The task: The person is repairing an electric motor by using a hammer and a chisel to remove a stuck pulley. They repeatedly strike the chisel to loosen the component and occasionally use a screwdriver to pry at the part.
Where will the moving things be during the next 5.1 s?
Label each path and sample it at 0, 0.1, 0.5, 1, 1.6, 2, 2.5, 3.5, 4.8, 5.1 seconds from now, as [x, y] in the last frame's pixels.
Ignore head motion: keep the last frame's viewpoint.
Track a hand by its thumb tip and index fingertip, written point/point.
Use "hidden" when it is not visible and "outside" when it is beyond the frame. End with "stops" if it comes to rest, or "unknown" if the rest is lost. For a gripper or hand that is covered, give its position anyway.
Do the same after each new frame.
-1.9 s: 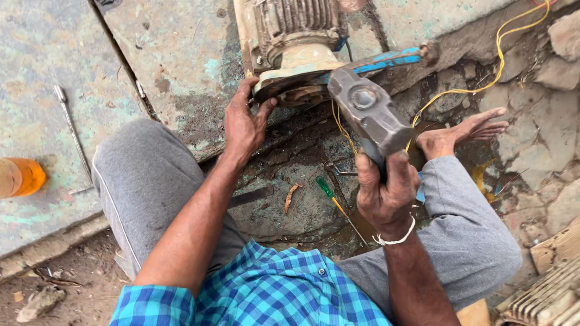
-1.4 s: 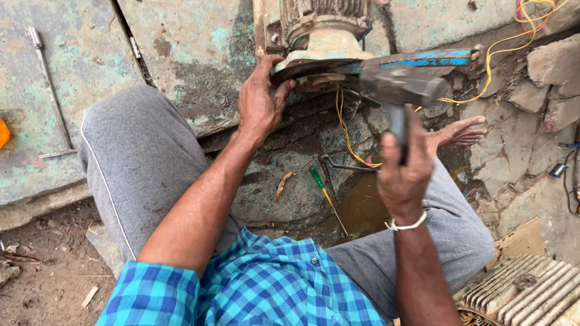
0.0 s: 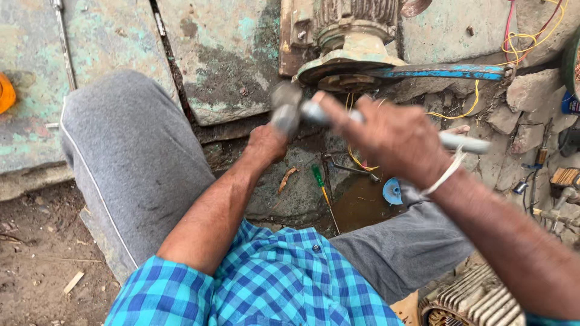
steel hammer with grey metal handle: [349, 120] [399, 100] [396, 94] [386, 98] [376, 110] [403, 111] [403, 105] [382, 99] [324, 184] [298, 184]
long blue steel chisel: [440, 72] [440, 72] [440, 72] [440, 72] [440, 72] [440, 72] [440, 72] [440, 72] hidden [319, 62]
left hand: [280, 139]/[281, 131] [281, 142]/[283, 137] [289, 147]/[289, 146] [293, 152]/[294, 148] [296, 151]/[295, 149] [297, 151]/[296, 146] [301, 150]/[303, 142] [308, 148]/[306, 145] [465, 69]/[438, 60] [305, 30]/[288, 48]
right hand: [353, 118]/[334, 94] [369, 97]/[348, 69] [366, 90]/[340, 64] [355, 98]/[341, 67] [349, 104]/[342, 68] [370, 106]/[367, 78] [374, 103]/[377, 78] [378, 103]/[377, 77] [282, 174]/[280, 161] [263, 179]/[261, 169]

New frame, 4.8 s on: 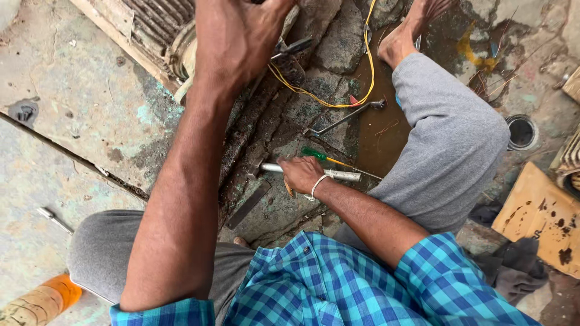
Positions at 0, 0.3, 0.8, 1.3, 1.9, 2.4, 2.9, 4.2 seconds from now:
steel hammer with grey metal handle: [304, 171] [297, 179] [276, 176] [282, 176] stops
long blue steel chisel: hidden [183, 106] [183, 132] [191, 126] [206, 134] [199, 162] [218, 153] [163, 141]
large black-handled screwdriver: [292, 49] [292, 49] [292, 49] [292, 49] [292, 49] [292, 49] [292, 49] [337, 108]
left hand: outside [114, 125]/[126, 142] [151, 161]/[160, 155] [206, 143]/[176, 138] [217, 152]/[206, 158] [224, 175]/[225, 193] [236, 168]/[232, 189] [171, 170]/[169, 152]
right hand: [290, 173]/[284, 162] [288, 184]/[282, 176] [263, 165]/[265, 150] [245, 158]/[249, 142] [252, 141]/[260, 125] [266, 82]/[262, 74] [266, 76]/[258, 59] [301, 82]/[298, 75]

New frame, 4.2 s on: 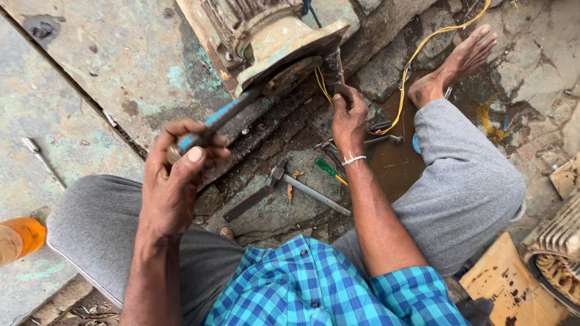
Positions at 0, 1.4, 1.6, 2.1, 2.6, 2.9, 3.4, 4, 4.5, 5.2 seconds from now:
steel hammer with grey metal handle: [304, 188] [313, 154] [189, 246] outside [184, 210] [146, 223] [112, 231] [236, 133] [243, 137] [361, 59]
long blue steel chisel: [220, 118] [228, 101] hidden hidden hidden hidden hidden hidden hidden [224, 99]
large black-handled screwdriver: [362, 131] [342, 136] stops
left hand: [206, 147]/[205, 127] [253, 98]/[249, 85] [248, 99]/[248, 89] [235, 95]/[234, 91] [232, 97]/[231, 93] [233, 103]/[231, 97] [233, 102]/[231, 96] [233, 93]/[229, 88] [235, 94]/[232, 89] [231, 108]/[212, 85]
right hand: [337, 96]/[336, 88] [322, 150]/[334, 131] [280, 170]/[262, 134] [159, 207]/[64, 191] [174, 170]/[108, 151] [152, 204]/[59, 183] [134, 215]/[89, 193] [204, 130]/[182, 103] [198, 141]/[141, 117] [316, 52]/[338, 37]

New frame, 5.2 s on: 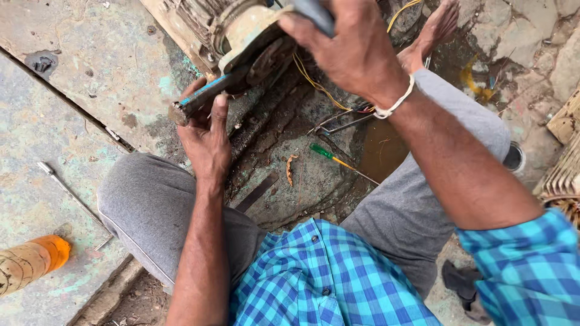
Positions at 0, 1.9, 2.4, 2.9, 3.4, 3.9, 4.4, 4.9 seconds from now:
steel hammer with grey metal handle: [313, 14] [334, 113] [337, 120] [331, 116] [330, 119] [309, 182] [312, 190] [309, 199]
long blue steel chisel: [210, 91] [92, 82] stops
left hand: [218, 99]/[198, 83] outside unknown
right hand: [281, 28]/[299, 12] [333, 94]/[324, 104] [338, 99]/[329, 112] [333, 93]/[323, 105] [325, 118]/[323, 123] [301, 173]/[306, 171] [302, 181]/[311, 175] [307, 185]/[313, 174]

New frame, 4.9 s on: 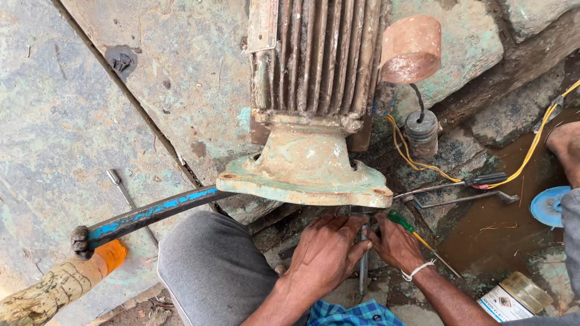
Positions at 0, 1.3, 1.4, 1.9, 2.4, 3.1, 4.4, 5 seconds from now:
steel hammer with grey metal handle: [364, 249] [363, 237] stops
large black-handled screwdriver: [458, 184] [458, 184] [458, 184] [458, 184] [458, 184] [454, 181] outside outside
flat dark metal blade: [288, 253] hidden hidden hidden hidden hidden [294, 234] [320, 216]
left hand: [367, 247]/[360, 223] [347, 243]/[343, 211] [343, 243]/[339, 211] [351, 246]/[346, 214] [360, 231]/[355, 202] [344, 246]/[337, 213] [307, 213]/[304, 205] [321, 216]/[313, 193]
right hand: [367, 231]/[377, 217] [366, 212]/[372, 207] [389, 197]/[395, 198] [417, 186]/[426, 183] [431, 161]/[442, 154] [461, 158]/[483, 161] [574, 257]/outside outside

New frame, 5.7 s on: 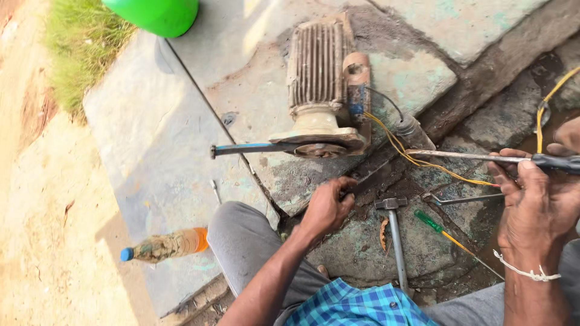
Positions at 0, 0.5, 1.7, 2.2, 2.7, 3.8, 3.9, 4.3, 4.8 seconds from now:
steel hammer with grey metal handle: [396, 240] [396, 240] [396, 240] [396, 240] [396, 240] [433, 215] [477, 208] [519, 215] [527, 197]
large black-handled screwdriver: [517, 159] [495, 170] [422, 157] [423, 156] [417, 153] [409, 145] [414, 144] [405, 138] [401, 139]
flat dark metal blade: [362, 179] [311, 143] [331, 138] stops
left hand: [348, 199]/[352, 182] [311, 148]/[316, 138] [325, 138]/[320, 134] [318, 136]/[322, 129] [451, 180]/[439, 134] [452, 149]/[453, 133] [439, 144]/[450, 132] [436, 134]/[441, 125] [420, 128]/[425, 126]
right hand: [521, 161]/[547, 148] [472, 165]/[500, 160] [390, 152]/[417, 152] [405, 151]/[415, 147] [397, 159]/[404, 152] [430, 186]/[423, 191] [487, 186]/[473, 192] [509, 197]/[503, 206] [521, 191]/[518, 201]

